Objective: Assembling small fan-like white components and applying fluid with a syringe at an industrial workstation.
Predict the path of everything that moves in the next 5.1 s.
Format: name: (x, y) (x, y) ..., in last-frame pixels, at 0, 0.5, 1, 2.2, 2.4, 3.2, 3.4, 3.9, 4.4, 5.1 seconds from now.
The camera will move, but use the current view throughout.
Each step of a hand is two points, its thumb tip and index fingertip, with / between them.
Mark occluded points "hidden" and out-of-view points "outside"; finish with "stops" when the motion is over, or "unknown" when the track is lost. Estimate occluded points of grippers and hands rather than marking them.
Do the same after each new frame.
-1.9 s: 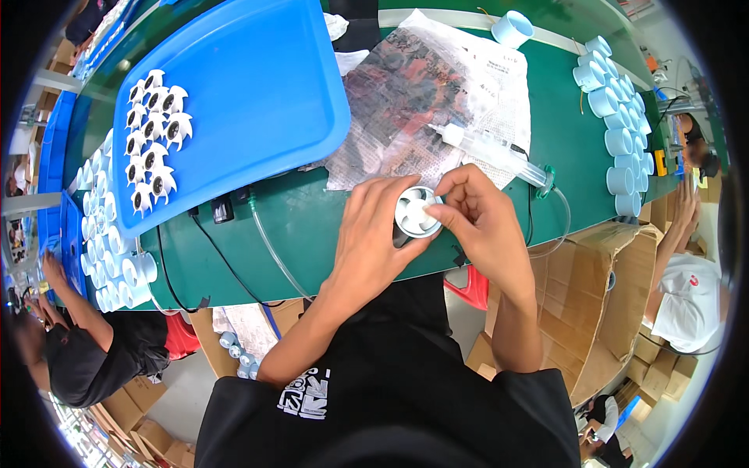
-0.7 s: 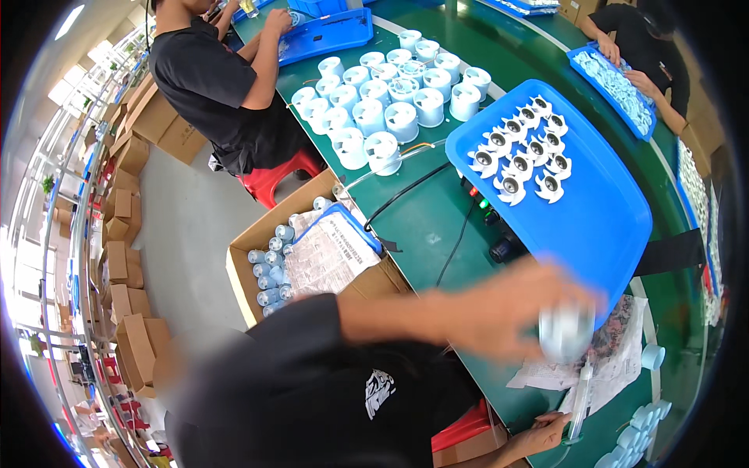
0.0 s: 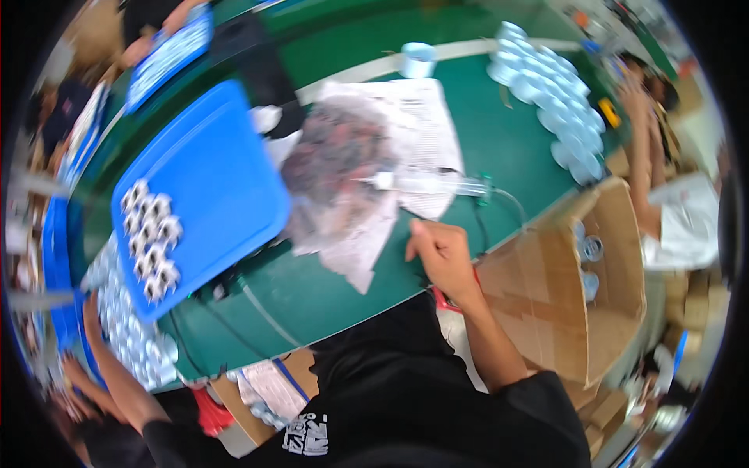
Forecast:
light blue fan housing: (565, 154) (573, 156) (504, 155) (389, 244) stops
clear dispensing syringe: (427, 183) (427, 183) (427, 183) (482, 201) (483, 235) (464, 245) (464, 245) (469, 244) stops
left hand: (91, 287)/(91, 278) (193, 304)/(195, 298) (427, 264)/(432, 227) (402, 261)/(383, 221) (394, 261)/(375, 220) unknown
right hand: (413, 228)/(415, 254) (549, 145)/(571, 152) (503, 165)/(504, 174) (493, 191)/(466, 168) (485, 233)/(466, 208) (457, 234)/(446, 217) (456, 235)/(447, 217) (457, 240)/(450, 220) (455, 240)/(447, 225) (463, 233)/(454, 209)

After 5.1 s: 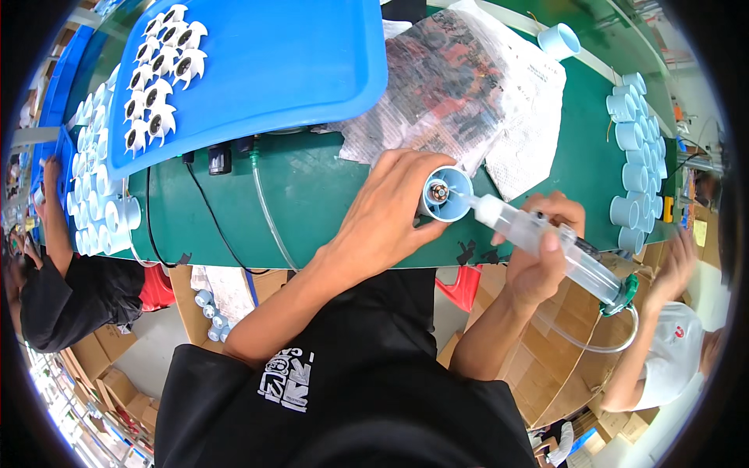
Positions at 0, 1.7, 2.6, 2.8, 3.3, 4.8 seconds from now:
light blue fan housing: (446, 193) (457, 194) (448, 200) (448, 201) (456, 206) hidden
light blue fan housing: (624, 212) (624, 212) (624, 212) (624, 212) hidden (598, 176)
clear dispensing syringe: (549, 248) (521, 154) stops
white fan impeller: (188, 66) hidden (442, 194) (449, 198) (440, 216) hidden
left hand: (443, 217)/(449, 164) (450, 220)/(449, 157) (436, 227)/(454, 166) (441, 224)/(458, 170) (463, 253)/(461, 220) (355, 216)/(346, 176)
right hand: (548, 234)/(542, 202) (536, 180)/(530, 180) (453, 214)/(455, 200) (484, 201)/(499, 235) (544, 190)/(519, 215) (598, 196)/(604, 178)

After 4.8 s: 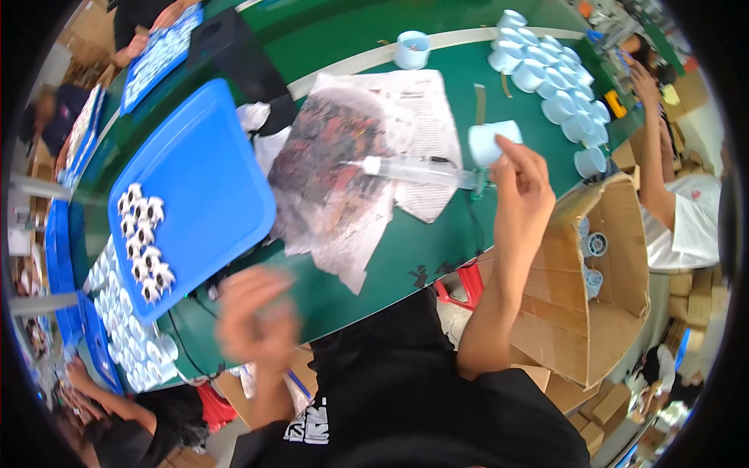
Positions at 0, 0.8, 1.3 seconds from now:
light blue fan housing: (494, 143) (438, 154) (356, 245)
clear dispensing syringe: (421, 172) (421, 172) (435, 187)
left hand: (295, 297)/(272, 277) (449, 156)/(414, 131) (374, 266)/(344, 216)
right hand: (502, 160)/(500, 140) (457, 212)/(435, 187) (459, 189)/(418, 161)

